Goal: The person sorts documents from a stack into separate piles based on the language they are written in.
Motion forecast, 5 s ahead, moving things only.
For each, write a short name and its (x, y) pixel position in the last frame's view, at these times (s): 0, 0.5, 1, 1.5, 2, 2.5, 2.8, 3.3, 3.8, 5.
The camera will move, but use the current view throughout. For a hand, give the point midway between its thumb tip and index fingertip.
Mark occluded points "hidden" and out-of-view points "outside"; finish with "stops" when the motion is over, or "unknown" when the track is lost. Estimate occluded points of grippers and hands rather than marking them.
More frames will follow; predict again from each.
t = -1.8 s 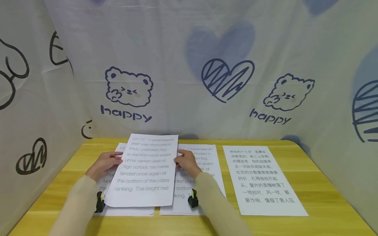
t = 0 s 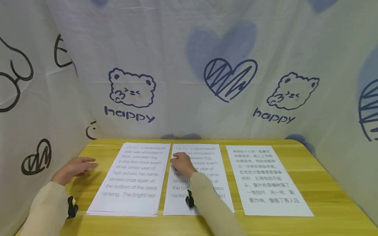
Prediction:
white sheet with English text: (198, 175) (198, 175) (198, 175) (198, 175) (197, 175) (198, 175) (197, 173) (197, 171) (190, 167) (153, 167)
left hand: (101, 159) (146, 150) (173, 155) (172, 158) (174, 163) (174, 162) (174, 155) (173, 154) (165, 151) (131, 153)
right hand: (172, 155) (195, 149) (219, 153) (219, 161) (218, 165) (216, 163) (217, 155) (218, 153) (213, 151) (181, 152)

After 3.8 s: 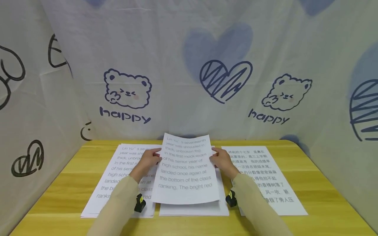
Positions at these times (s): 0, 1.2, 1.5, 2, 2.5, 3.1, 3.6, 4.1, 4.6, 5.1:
white sheet with English text: (186, 167) (149, 168) (143, 172) (134, 174) (134, 176) stops
white sheet with Chinese text: (195, 210) (195, 210) (195, 210) (195, 210) (195, 210) (195, 210) (195, 210) (195, 210) (195, 210) (193, 177)
left hand: (161, 152) (126, 154) (119, 158) (111, 159) (112, 161) (113, 160) (141, 160) (168, 159) (169, 164) (170, 165)
right hand: (209, 151) (178, 152) (171, 155) (164, 157) (163, 159) (164, 159) (170, 160) (199, 160) (214, 160) (212, 162)

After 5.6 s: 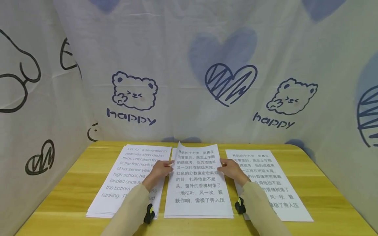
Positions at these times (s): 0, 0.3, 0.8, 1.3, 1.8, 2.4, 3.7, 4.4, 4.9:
white sheet with Chinese text: (198, 178) (198, 178) (202, 170) (222, 166) (245, 174) (260, 179) stops
left hand: (173, 163) (173, 162) (175, 156) (192, 154) (214, 161) (229, 168) (215, 157) (186, 155) (172, 163)
right hand: (216, 161) (217, 159) (223, 154) (240, 150) (259, 157) (276, 163) (267, 159) (225, 159) (219, 164)

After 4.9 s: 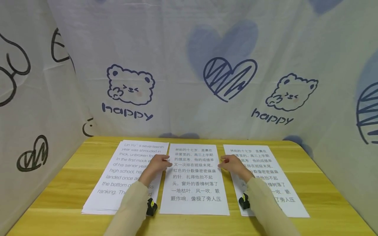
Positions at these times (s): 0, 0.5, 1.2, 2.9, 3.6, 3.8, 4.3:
white sheet with Chinese text: (194, 175) (194, 176) (193, 173) (229, 163) (252, 171) (256, 174) hidden
left hand: (170, 159) (170, 162) (170, 158) (197, 153) (220, 161) (224, 162) unknown
right hand: (217, 160) (216, 163) (216, 160) (246, 150) (268, 155) (271, 157) unknown

